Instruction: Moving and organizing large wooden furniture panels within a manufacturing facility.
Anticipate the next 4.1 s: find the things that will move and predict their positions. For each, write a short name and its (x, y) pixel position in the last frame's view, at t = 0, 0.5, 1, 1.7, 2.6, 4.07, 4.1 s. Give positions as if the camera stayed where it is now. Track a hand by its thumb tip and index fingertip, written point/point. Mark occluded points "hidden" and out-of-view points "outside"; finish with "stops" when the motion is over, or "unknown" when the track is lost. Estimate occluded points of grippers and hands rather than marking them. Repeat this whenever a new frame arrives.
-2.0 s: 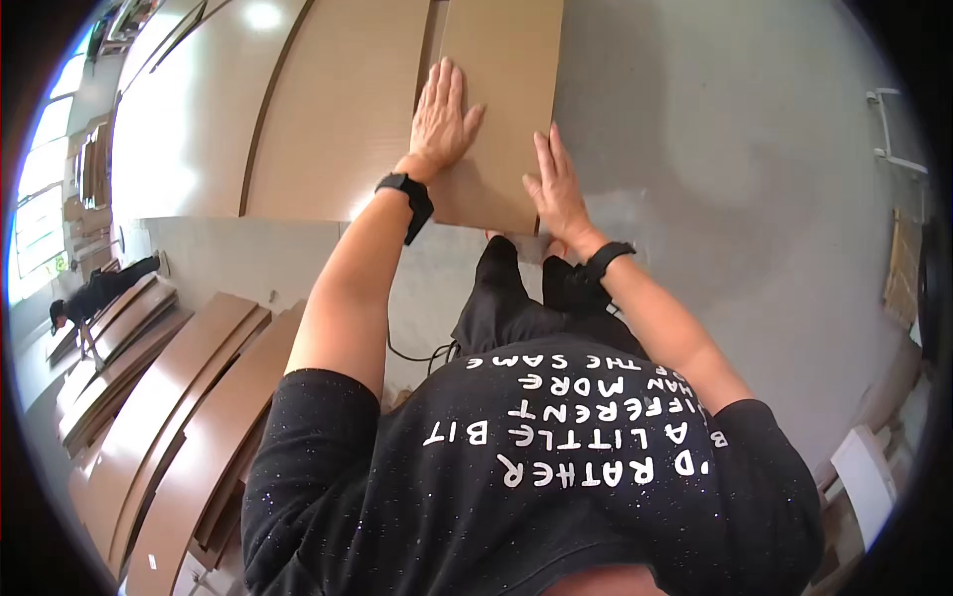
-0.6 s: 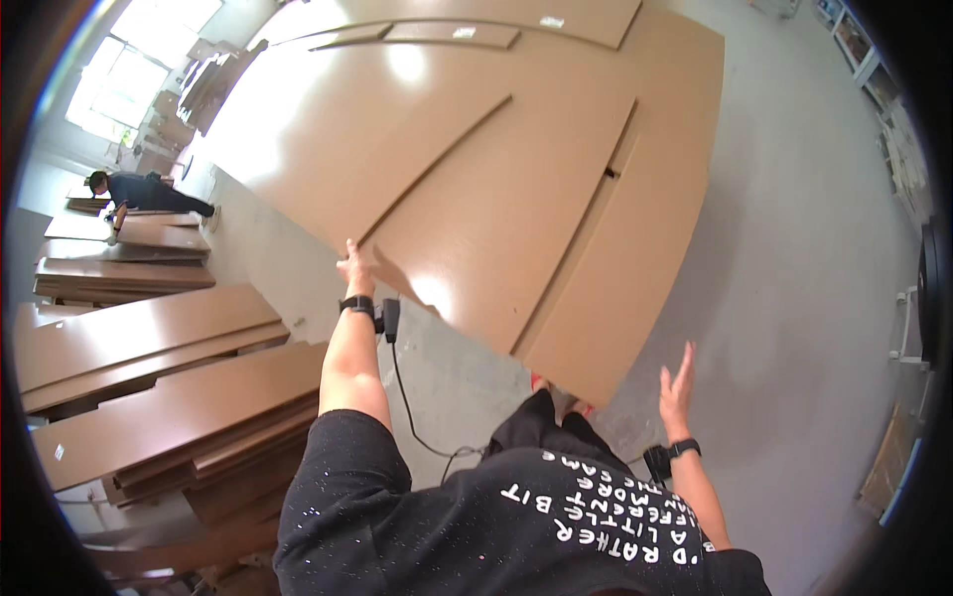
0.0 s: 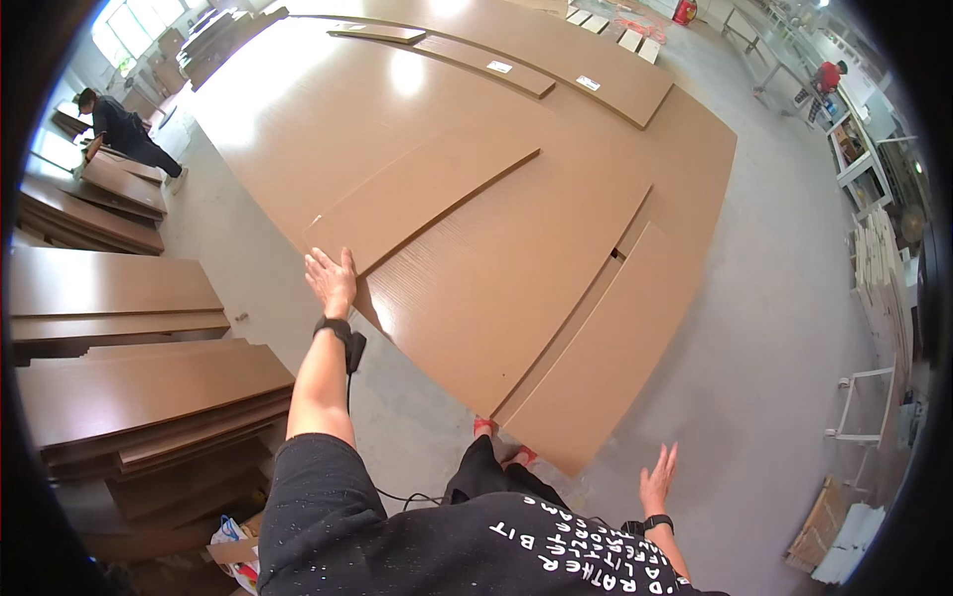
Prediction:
long brown rectangular panel: (417, 197) (434, 250) (602, 257) (721, 183) (705, 180) (662, 189) (659, 191)
left hand: (347, 253)/(313, 251) (342, 339)/(355, 330) (548, 381)/(545, 357) (678, 235)/(677, 232) (704, 243)/(682, 231) (660, 232)/(637, 225) (658, 232)/(635, 227)
right hand: (647, 473)/(667, 446) (635, 473)/(654, 452) (687, 474)/(699, 455) (747, 375)/(752, 357) (725, 149)/(722, 142) (724, 130)/(711, 130) (725, 131)/(711, 132)

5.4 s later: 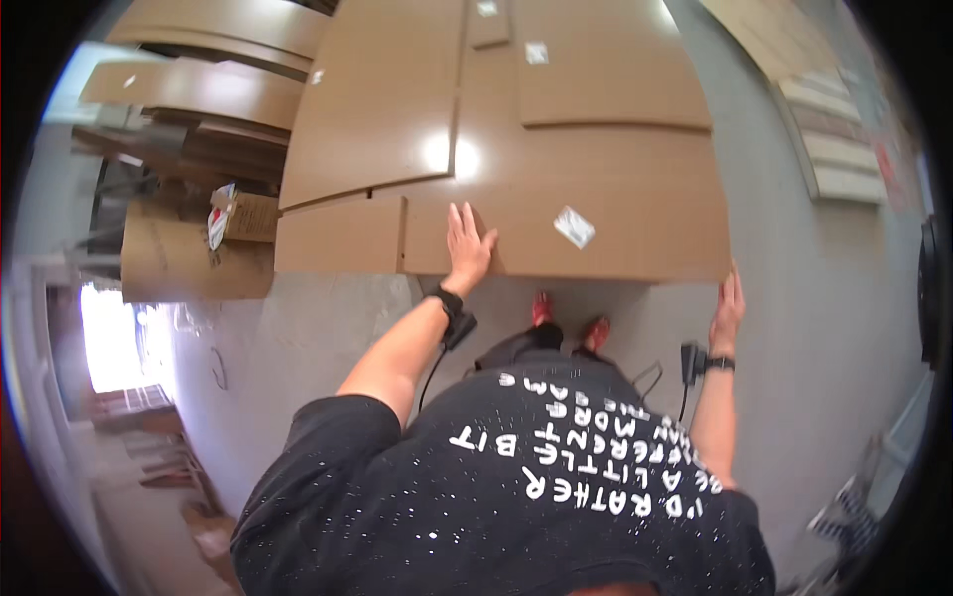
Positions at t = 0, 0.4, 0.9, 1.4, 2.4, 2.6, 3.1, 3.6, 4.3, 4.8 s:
long brown rectangular panel: (584, 231) (560, 228) (560, 228) (560, 228) (560, 228) (560, 228) (560, 228) (560, 228) (560, 228) hidden
left hand: (490, 235)/(461, 205) (498, 326)/(493, 289) (391, 375)/(377, 359) (359, 418)/(363, 416) (245, 311)/(247, 313) (178, 209)/(182, 202) (132, 146)/(134, 128) (172, 52)/(175, 36) (302, 43)/(305, 45) (330, 14)/(333, 16)
right hand: (729, 273)/(728, 260) (711, 248)/(710, 227) (404, 334)/(392, 331) (338, 309)/(330, 307) (233, 269)/(233, 268) (234, 244)/(234, 242) (237, 155)/(237, 152) outside outside outside

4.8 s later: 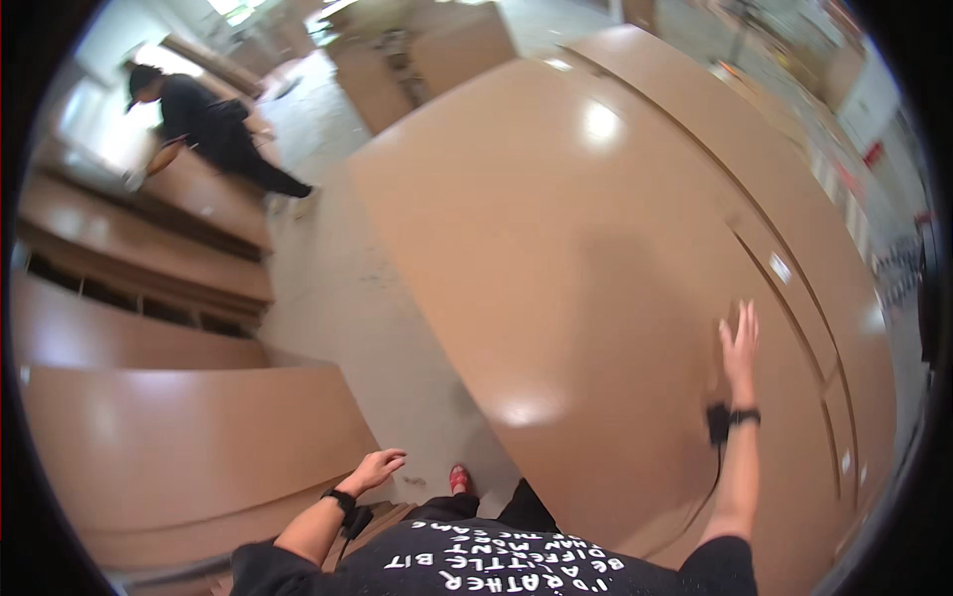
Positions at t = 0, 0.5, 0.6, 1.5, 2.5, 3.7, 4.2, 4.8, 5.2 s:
narrow brown board with end holes: hidden hidden hidden hidden hidden hidden hidden (320, 21) (336, 32)
left hand: (403, 461)/(404, 454) (340, 416)/(343, 412) (317, 386)/(322, 385) (274, 328)/(277, 332) (277, 121)/(282, 124) (358, 14)/(362, 3) (322, 9)/(331, 4) (302, 32)/(313, 18) (330, 27)/(330, 23)
right hand: (724, 326)/(744, 303) (374, 355)/(368, 322) (336, 324)/(328, 295) (253, 172)/(247, 163) (284, 89)/(283, 83) (320, 42)/(326, 35) (316, 26)/(324, 20) (324, 24)/(331, 25) (325, 30)/(332, 29)

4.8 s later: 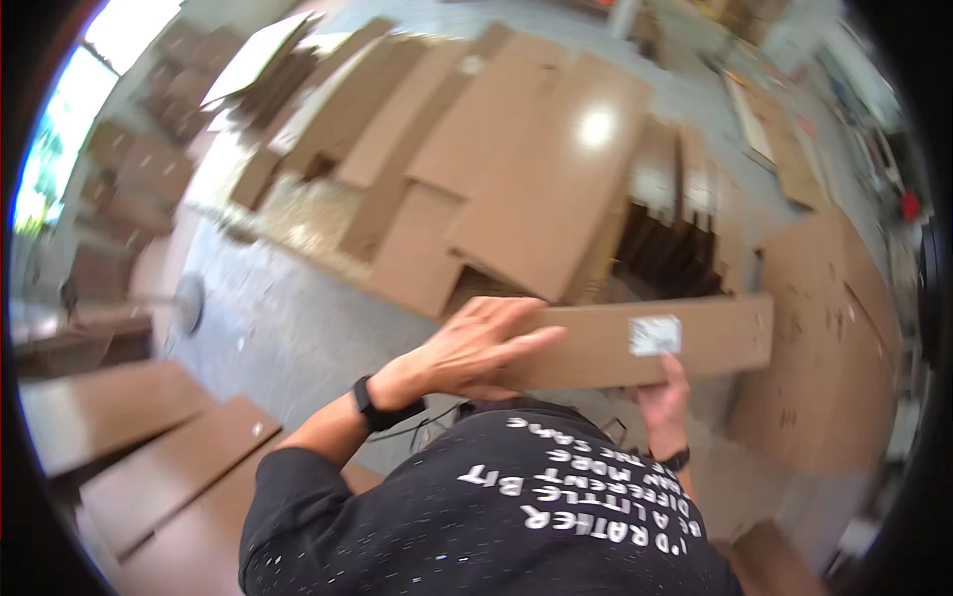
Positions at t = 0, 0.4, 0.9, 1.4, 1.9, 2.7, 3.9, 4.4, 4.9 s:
narrow brown board with end holes: (633, 343) (665, 342) (642, 366) (639, 376) (675, 413) (728, 533) (802, 566) (824, 559) (856, 528)
long thin brown strip with label: (417, 146) (417, 146) (385, 113) hidden hidden hidden hidden hidden hidden
brown panel with a notch: (484, 116) (484, 116) (484, 116) (463, 102) (462, 88) (870, 305) (858, 468) (875, 448) (874, 446)
left hand: (512, 385)/(553, 323) (371, 233)/(344, 216) (315, 169)/(300, 149) (416, 165)/(415, 152) (449, 136)/(466, 108) (821, 365)/(846, 337) (860, 468)/(858, 465) (867, 456)/(865, 454) (865, 464)/(863, 451)
right hand: (669, 354)/(658, 335) (712, 381)/(704, 361) (693, 390)/(685, 370) (679, 408)/(669, 388) (686, 439)/(682, 420) (728, 545)/(730, 535) (803, 575)/(802, 570) (827, 565)/(824, 565) unknown

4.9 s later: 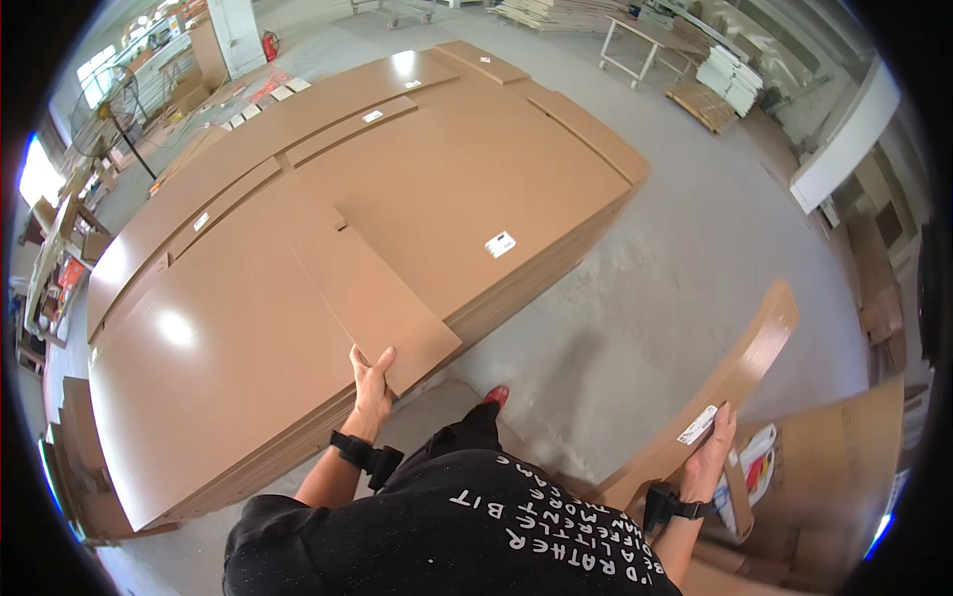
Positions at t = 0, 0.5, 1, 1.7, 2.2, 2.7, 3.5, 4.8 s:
narrow brown board with end holes: (712, 410) (753, 321) (754, 227) (708, 134) (643, 87) (577, 49) (476, 37) (438, 48)
brown panel with a notch: (365, 291) (508, 165) (547, 153) (585, 120) (563, 59) (479, 56) (464, 74) (452, 95)
left hand: (396, 350)/(365, 336) (522, 202)/(496, 198) (554, 181)/(535, 187) (570, 152)/(558, 160) (553, 95)/(536, 96) (473, 86)/(457, 92) (482, 116)/(490, 136) (485, 132)/(492, 133)
right hand: (727, 405)/(725, 390) (771, 309)/(759, 309) (763, 219)/(754, 222) (714, 129)/(708, 131) (644, 80)/(638, 84) (578, 43)/(573, 47) (469, 31)/(465, 38) (432, 41)/(426, 48)

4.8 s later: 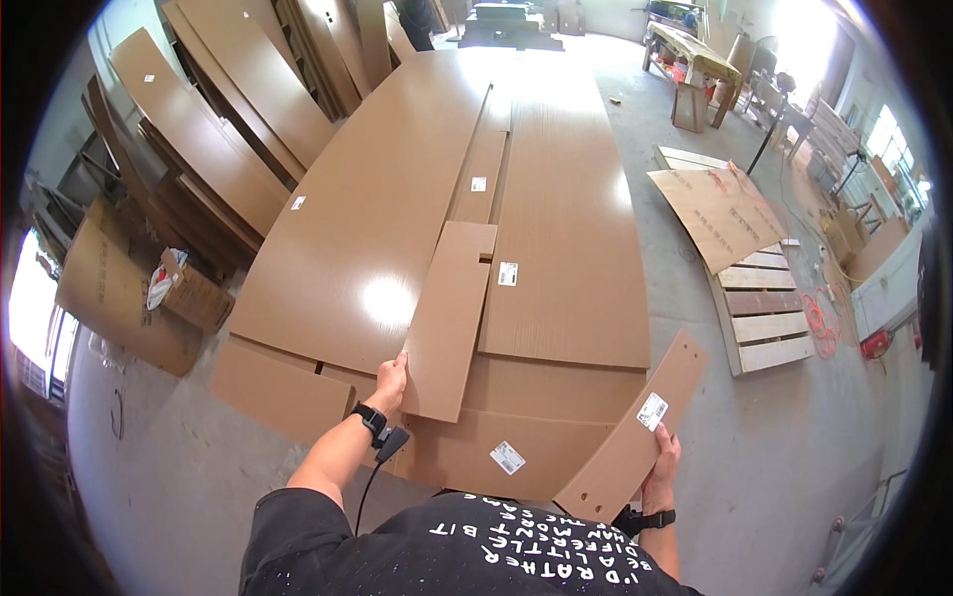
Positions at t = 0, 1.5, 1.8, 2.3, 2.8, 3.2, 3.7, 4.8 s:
narrow brown board with end holes: (637, 432) (571, 381) (570, 384) (562, 385) (553, 385) (546, 386) (544, 379) (544, 379)
brown panel with a notch: (450, 316) (451, 317) (451, 317) (434, 310) (407, 319) (412, 335) (446, 312) (528, 319)
left hand: (403, 351)/(407, 373) (414, 352)/(414, 347) (413, 352)/(412, 346) (384, 328)/(384, 321) (349, 345)/(349, 334) (359, 361)/(357, 350) (408, 348)/(404, 339) (440, 258)/(428, 245)
right hand: (661, 427)/(657, 418) (590, 401)/(586, 404) (645, 390)/(670, 375) (640, 394)/(661, 378) (636, 397)/(654, 377) (629, 387)/(644, 363) (461, 401)/(470, 387) (548, 423)/(552, 402)

